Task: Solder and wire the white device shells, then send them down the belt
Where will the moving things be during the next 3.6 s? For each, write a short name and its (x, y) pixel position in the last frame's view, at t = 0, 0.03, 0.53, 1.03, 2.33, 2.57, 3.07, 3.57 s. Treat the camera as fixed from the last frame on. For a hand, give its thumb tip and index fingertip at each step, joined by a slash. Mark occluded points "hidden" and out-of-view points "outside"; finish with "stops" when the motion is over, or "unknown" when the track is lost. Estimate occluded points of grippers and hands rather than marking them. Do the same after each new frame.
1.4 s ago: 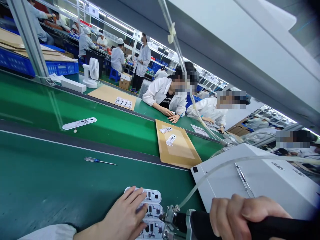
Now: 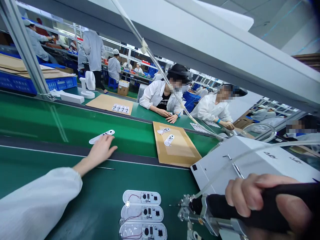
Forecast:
black electric screwdriver with feed tube: (245, 205) (247, 206) (258, 209) (267, 211) outside hidden hidden hidden
white oval device shell: (102, 137) (103, 137) (122, 139) (143, 185) (147, 182) (147, 182) (147, 182) (148, 199)
bunch of wired white device shells: (142, 213) (142, 213) (142, 213) (142, 213) (182, 159) (185, 155) (173, 137) (170, 137)
left hand: (116, 147)/(114, 141) (113, 143)/(110, 136) (123, 143)/(122, 139) (141, 216)/(143, 199) (178, 165)/(172, 156) (181, 163)/(184, 158) (170, 144)/(171, 141) (150, 214)/(153, 196)
right hand: (283, 192)/(266, 185) (283, 192)/(266, 185) (291, 187)/(276, 185) (275, 213)/(257, 175) outside unknown

